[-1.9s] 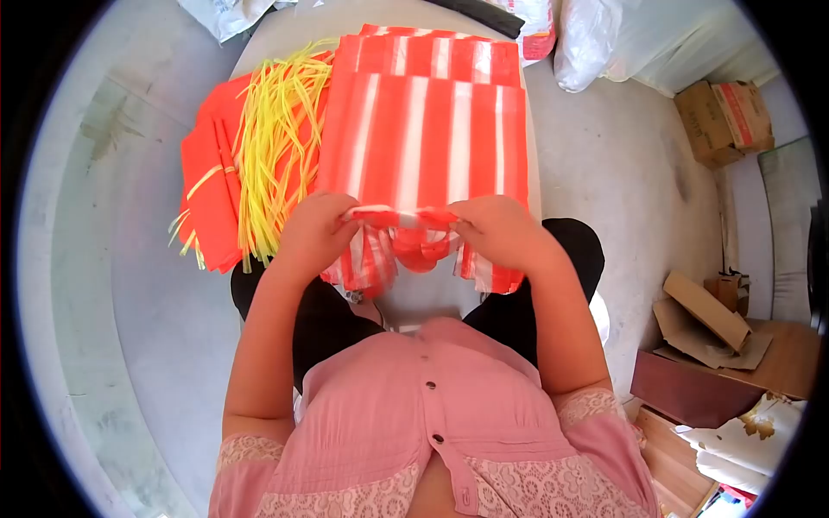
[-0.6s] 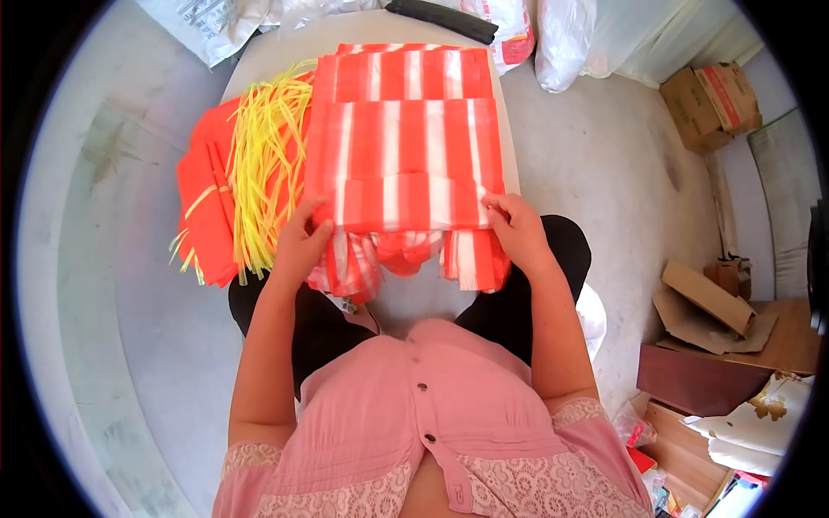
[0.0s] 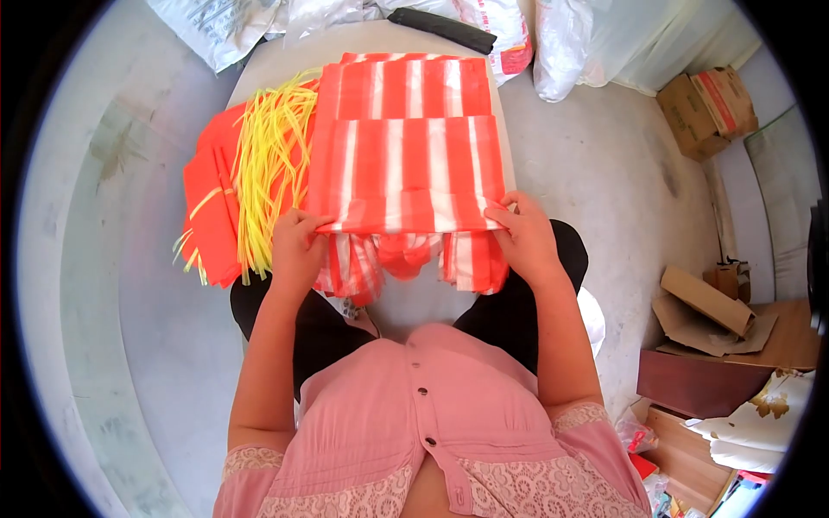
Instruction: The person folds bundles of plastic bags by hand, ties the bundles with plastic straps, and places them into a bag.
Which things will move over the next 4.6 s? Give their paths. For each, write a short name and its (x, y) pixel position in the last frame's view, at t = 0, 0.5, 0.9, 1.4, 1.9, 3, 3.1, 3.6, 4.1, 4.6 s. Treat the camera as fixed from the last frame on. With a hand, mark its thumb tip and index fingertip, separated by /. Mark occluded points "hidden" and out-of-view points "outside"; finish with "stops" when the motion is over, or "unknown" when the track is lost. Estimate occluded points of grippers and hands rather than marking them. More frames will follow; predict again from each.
bundle of red-and-white striped plastic bags: (407, 181) (410, 183) (413, 182) (411, 179) (410, 178) (410, 166) (410, 165) (445, 148) (441, 219) (432, 223)
left hand: (320, 237)/(326, 216) (323, 190)/(319, 189) (329, 178)/(322, 184) (336, 184)/(326, 174) (358, 216)/(370, 177) (385, 185)/(401, 151) (379, 181)/(395, 152) (381, 197)/(379, 180) (424, 269)/(420, 248) (425, 276)/(412, 246)
right hand: (502, 230)/(491, 212) (497, 180)/(495, 179) (493, 174)/(489, 168) (482, 184)/(493, 163) (451, 212)/(449, 170) (423, 179)/(408, 147) (431, 178)/(415, 150) (519, 132)/(521, 101) (452, 234)/(463, 201) (423, 193)/(444, 158)

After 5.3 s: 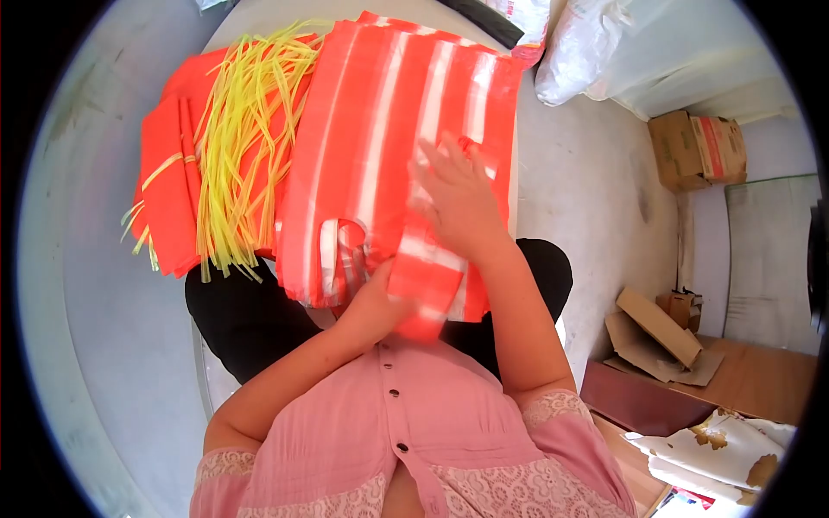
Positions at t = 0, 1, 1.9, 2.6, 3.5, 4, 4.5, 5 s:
bundle of red-and-white striped plastic bags: (438, 233) (446, 266) (427, 269) (423, 265) stops
left hand: (417, 301)/(411, 264) (436, 337)/(399, 270) (421, 341)/(414, 285) (417, 337)/(409, 283) (421, 339)/(413, 285) (417, 338)/(407, 281) (400, 324)/(384, 269) (269, 233)/(268, 219)
right hand: (421, 195)/(420, 158) (439, 263)/(489, 206) (415, 262)/(466, 206) (419, 301)/(449, 245) (414, 305)/(448, 244) (413, 300)/(451, 241) stops

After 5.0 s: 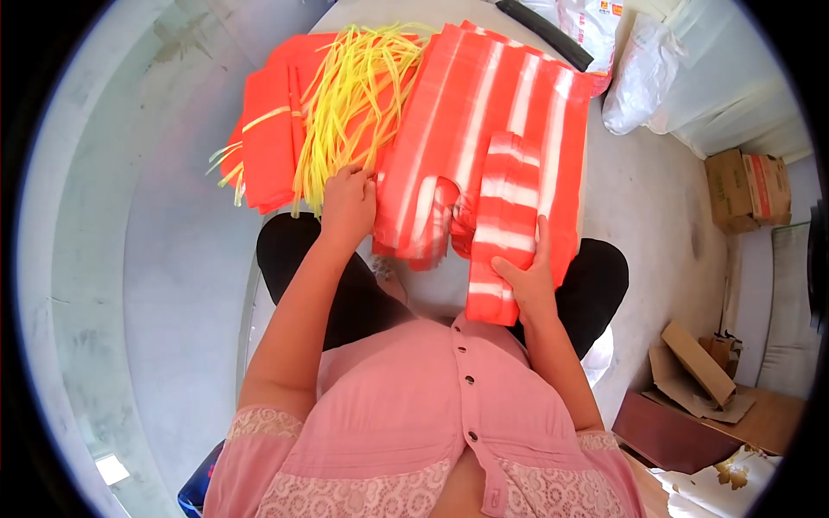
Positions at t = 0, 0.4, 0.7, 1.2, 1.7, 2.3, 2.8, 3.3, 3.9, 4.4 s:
bundle of red-and-white striped plastic bags: (505, 225) (509, 224) (521, 219) (556, 197) (558, 175) (547, 172) (550, 173) (555, 172) (559, 177) (554, 180)
yellow plastic strap: hidden hidden (404, 103) (485, 118) (501, 131) (553, 173) (561, 176) (554, 175) (553, 146) (542, 152)
left hand: (370, 182)/(370, 171) (360, 183)/(359, 176) (372, 166)/(386, 164) (525, 183)/(553, 214) (559, 181)/(538, 159) (542, 181)/(528, 166) (546, 183)/(536, 167) (554, 184)/(543, 163) (546, 186)/(537, 149) (514, 156)/(522, 144)
right hand: (494, 261)/(534, 217) (500, 255)/(538, 214) (518, 244)/(551, 208) (557, 213)/(584, 182) (567, 207)/(583, 172) (626, 208)/(626, 210) (588, 198)/(588, 178) (577, 184)/(572, 174) (572, 168)/(563, 157) (556, 168)/(548, 163)

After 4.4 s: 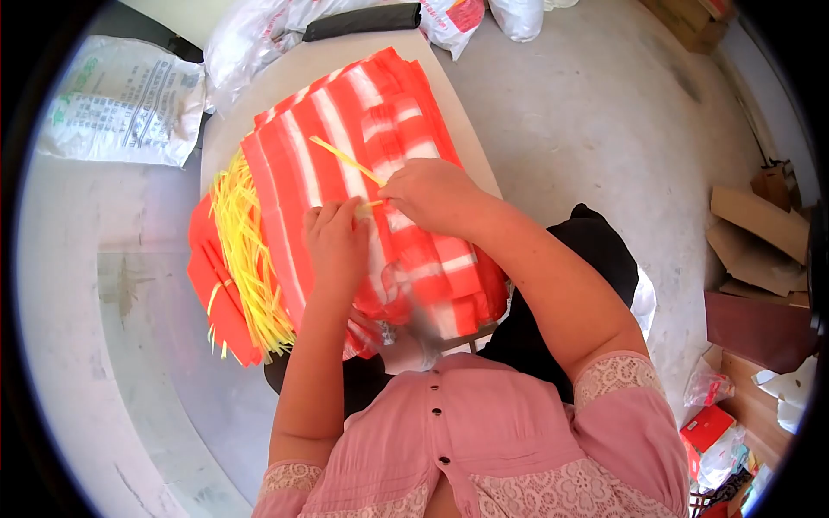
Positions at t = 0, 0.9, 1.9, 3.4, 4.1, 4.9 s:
yellow plastic strap: (378, 193) (390, 186) (399, 191) (413, 200) (390, 196) (407, 182)
left hand: (359, 221)/(358, 202) (383, 205)/(382, 175) (392, 198)/(388, 194) (397, 207)/(385, 223) (382, 214)/(373, 219) (402, 204)/(398, 200)
right hand: (398, 201)/(392, 200) (390, 202)/(396, 203) (418, 189)/(406, 182) (441, 190)/(451, 192) (399, 208)/(422, 207) (405, 197)/(416, 202)

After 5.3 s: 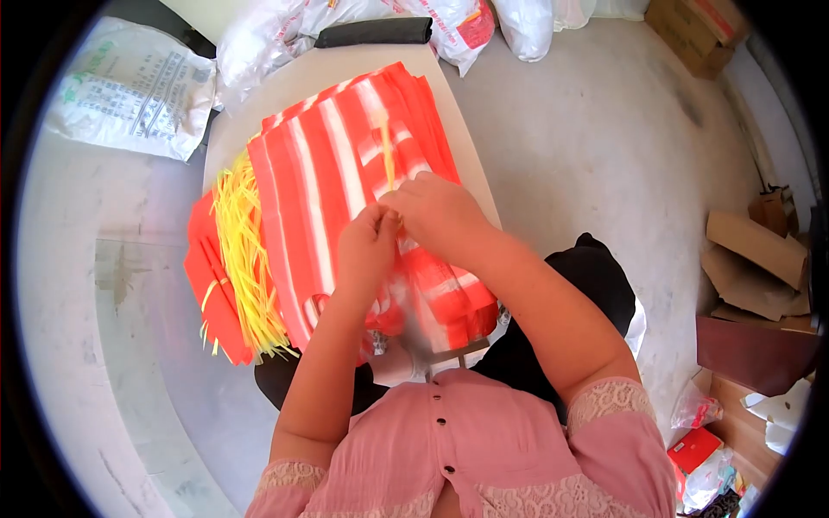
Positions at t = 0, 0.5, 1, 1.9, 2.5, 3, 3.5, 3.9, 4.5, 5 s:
bundle of red-and-white striped plastic bags: (420, 220) (413, 224) (412, 220) (416, 220) (418, 223) (392, 251) (406, 250) (417, 255) (418, 254) (409, 235)
yellow plastic strap: (392, 189) (394, 210) (392, 214) (405, 220) (407, 222) (388, 242) (402, 241) (416, 249) (417, 249) (408, 227)
left hand: (393, 210)/(396, 220) (389, 216)/(396, 223) (386, 211)/(393, 221) (376, 211)/(375, 221) (393, 241)/(392, 227) (370, 254)/(397, 247) (376, 247)/(405, 242) (386, 253)/(410, 253) (380, 251)/(406, 247) (407, 285)/(413, 270)
right hand: (403, 217)/(397, 208) (406, 219)/(396, 213) (406, 214)/(395, 206) (432, 223)/(429, 222) (440, 209)/(445, 178) (423, 228)/(422, 193) (428, 235)/(424, 189) (428, 217)/(437, 173) (431, 221)/(432, 171) (421, 198)/(425, 157)

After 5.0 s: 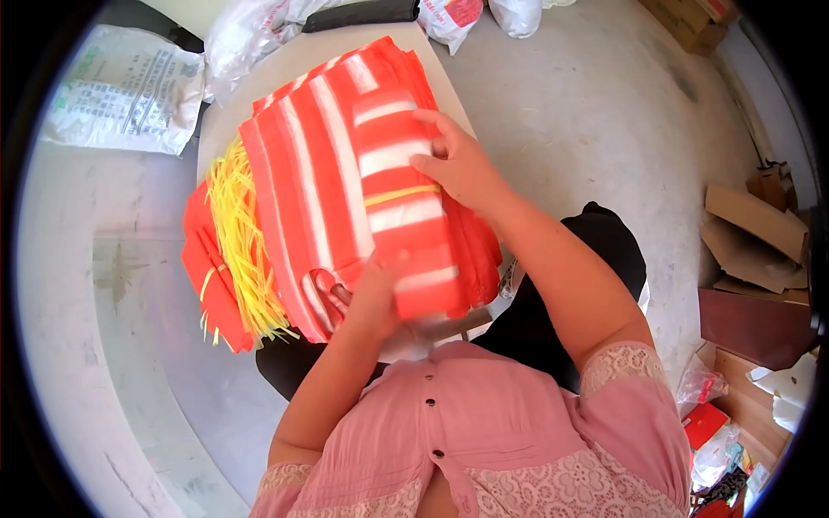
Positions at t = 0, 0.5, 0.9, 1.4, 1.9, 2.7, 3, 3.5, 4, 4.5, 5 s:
bundle of red-and-white striped plastic bags: (404, 201) (435, 221) (480, 236) (640, 314) (586, 326) (568, 316) stops
yellow plastic strap: (403, 193) (430, 212) (475, 222) (641, 304) (584, 322) (566, 318) stops
left hand: (404, 252)/(410, 237) (447, 281)/(454, 259) (453, 364)/(467, 348) (387, 349)/(394, 345) (392, 340)/(396, 335) unknown
right hand: (414, 163)/(417, 123) (454, 223)/(441, 182) (501, 231)/(485, 196) (647, 321)/(648, 296) (585, 336)/(587, 318) (567, 344)/(563, 324) (563, 337)/(560, 319) (567, 341)/(563, 323) (561, 339)/(563, 322) (562, 334)/(557, 317) (564, 324)/(564, 310)

